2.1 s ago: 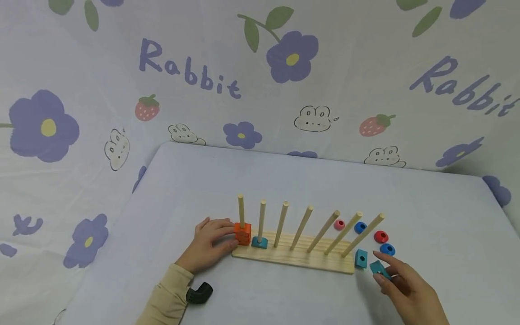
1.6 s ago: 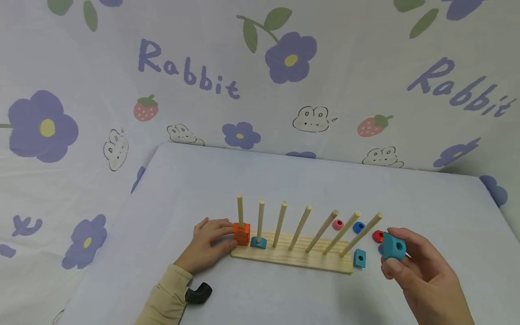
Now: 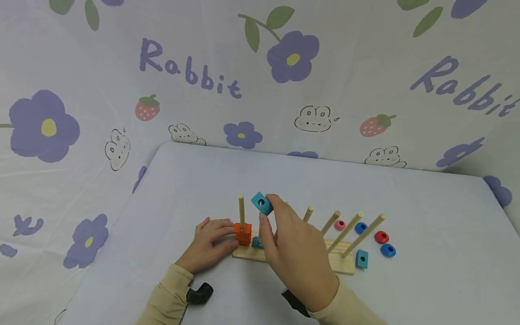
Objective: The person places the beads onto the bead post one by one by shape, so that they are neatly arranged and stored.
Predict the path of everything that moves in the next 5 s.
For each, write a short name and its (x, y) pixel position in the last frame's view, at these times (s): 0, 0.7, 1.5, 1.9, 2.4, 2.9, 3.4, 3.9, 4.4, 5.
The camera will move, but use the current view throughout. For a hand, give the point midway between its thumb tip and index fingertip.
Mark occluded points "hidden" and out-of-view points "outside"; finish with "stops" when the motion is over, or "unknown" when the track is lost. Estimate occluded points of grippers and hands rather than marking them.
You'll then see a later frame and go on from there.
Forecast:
teal half-round bead: (262, 203) (262, 215) (258, 238) stops
teal half-round bead: (362, 259) (362, 259) (362, 259) (362, 259) (362, 259) (361, 258) (359, 257) (361, 257) (381, 244) (386, 219)
right hand: (269, 203) (269, 218) (271, 236) (273, 236) (284, 248) (357, 256) (350, 250) (351, 250) (372, 238) (379, 211)

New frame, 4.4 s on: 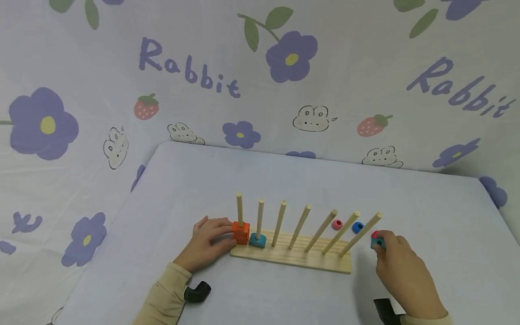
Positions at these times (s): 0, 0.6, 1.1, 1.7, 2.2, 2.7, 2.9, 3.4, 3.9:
teal half-round bead: (378, 243) (383, 216) (299, 208) (270, 196) (261, 199) (260, 203) (258, 205) (255, 225) (255, 235)
right hand: (370, 236) (375, 209) (301, 204) (273, 194) (266, 199) (264, 202) (265, 208) (264, 224) (266, 231)

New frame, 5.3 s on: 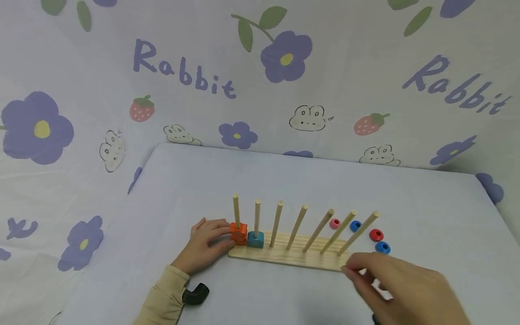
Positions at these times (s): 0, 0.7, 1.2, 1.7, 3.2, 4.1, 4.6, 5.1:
red disc bead: (376, 235) (376, 235) (379, 233) (380, 233) (286, 202) (277, 215) (273, 233) (271, 242)
right hand: (338, 261) (376, 223) (371, 230) (372, 228) (287, 202) (281, 216) (278, 235) (274, 241)

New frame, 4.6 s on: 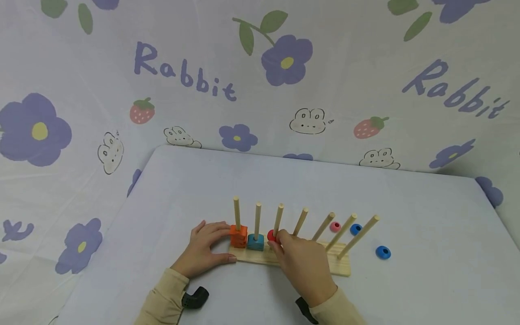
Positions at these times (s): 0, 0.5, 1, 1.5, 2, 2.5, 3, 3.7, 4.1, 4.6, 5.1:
red disc bead: (273, 236) (270, 245) stops
blue disc bead: (383, 252) (383, 252) (383, 252) (383, 252) (383, 252) (381, 254) (383, 253) (398, 217) (413, 189) (303, 201) (283, 203)
right hand: (278, 238) (274, 244) (274, 245) (323, 250) (399, 224) (376, 242) (375, 242) (388, 207) (393, 187) (302, 198) (286, 203)

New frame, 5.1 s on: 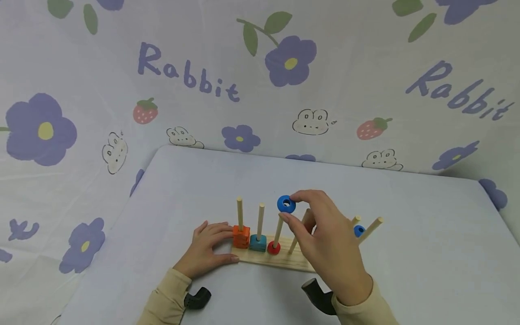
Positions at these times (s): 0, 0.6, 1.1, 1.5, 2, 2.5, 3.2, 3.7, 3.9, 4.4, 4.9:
blue disc bead: (286, 204) (283, 208) (279, 217) (275, 234) (273, 244) stops
right hand: (289, 204) (288, 215) (284, 223) (280, 238) (275, 245) (276, 251) (378, 237) (370, 220) (362, 224) (353, 223) (357, 221)

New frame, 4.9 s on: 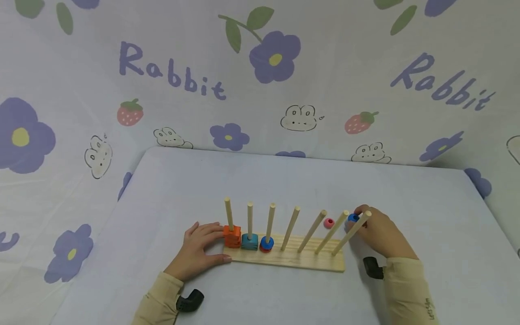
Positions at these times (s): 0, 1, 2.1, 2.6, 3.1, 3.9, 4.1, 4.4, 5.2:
blue round bead: (353, 218) (354, 183) (268, 210) (266, 220) (265, 239) stops
right hand: (347, 215) (351, 185) (276, 213) (274, 224) (271, 229) (267, 239) (267, 240) (295, 248) (361, 200)

